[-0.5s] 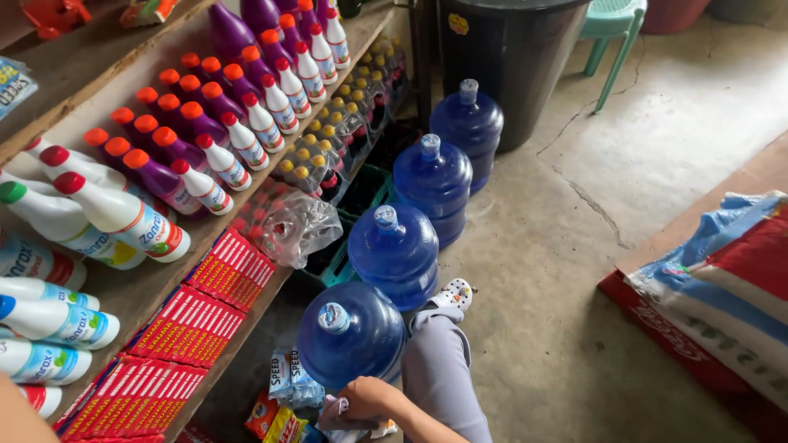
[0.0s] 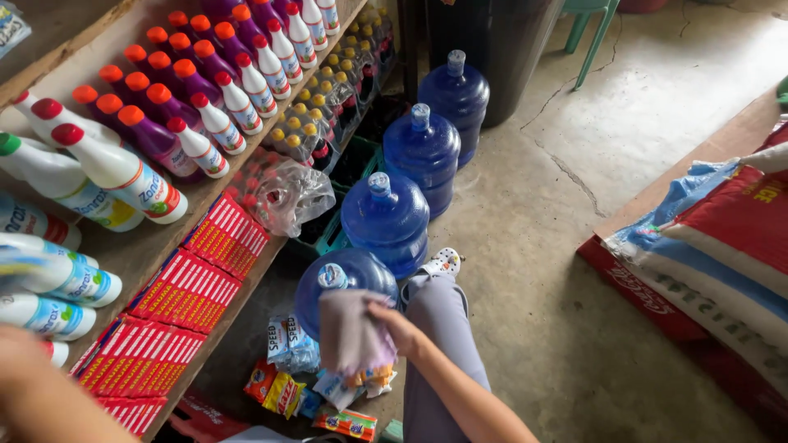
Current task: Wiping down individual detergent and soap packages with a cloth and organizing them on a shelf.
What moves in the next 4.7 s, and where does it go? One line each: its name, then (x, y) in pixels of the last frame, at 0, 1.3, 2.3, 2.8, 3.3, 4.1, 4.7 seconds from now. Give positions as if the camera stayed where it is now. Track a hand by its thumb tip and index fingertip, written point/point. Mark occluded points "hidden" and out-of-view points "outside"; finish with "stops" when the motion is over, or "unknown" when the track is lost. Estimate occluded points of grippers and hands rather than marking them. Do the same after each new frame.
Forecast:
pale pink cloth: (355, 332) (340, 323) (339, 323) (354, 315) (331, 320) (371, 301) (361, 290)
blue and white Speed detergent bar pack: hidden hidden (341, 301) (326, 311) (339, 292) (348, 311) (355, 316)
right hand: (368, 308)/(353, 309) (354, 359)/(329, 315) (343, 347)/(325, 324) (359, 325)/(352, 331) (336, 348)/(321, 320) (363, 285)/(353, 287) (339, 285)/(343, 292)

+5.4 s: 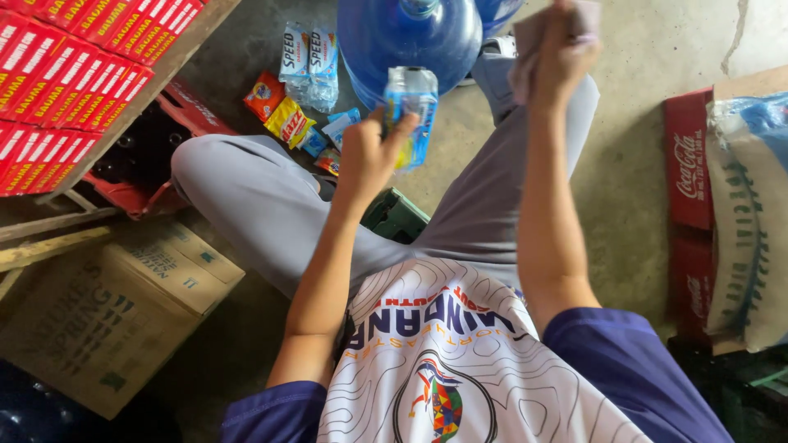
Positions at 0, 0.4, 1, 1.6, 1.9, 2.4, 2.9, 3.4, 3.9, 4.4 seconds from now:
pale pink cloth: (548, 43) (406, 113) (410, 73) (437, 38) (397, 62) (431, 135) (450, 102) (445, 142) (431, 166) (429, 172)
blue and white Speed detergent bar pack: (410, 117) (395, 61) (391, 106) (414, 92) (387, 103) (406, 77) (406, 84) (276, 59) (282, 53) (289, 53)
left hand: (415, 116)/(404, 113) (368, 73)/(404, 59) (378, 78)/(407, 74) (387, 85)/(415, 88) (346, 57)/(397, 46) (386, 71)/(394, 60) (427, 103)/(405, 90) (277, 50)/(262, 32) (280, 47)/(271, 35) (286, 56)/(279, 36)
right hand: (551, 14)/(532, 38) (408, 145)/(418, 89) (392, 103)/(389, 62) (426, 25)/(422, 29) (399, 81)/(397, 55) (459, 102)/(433, 93) (439, 83)/(432, 86) (426, 109)/(412, 109) (411, 172)/(406, 155) (411, 182)/(403, 168)

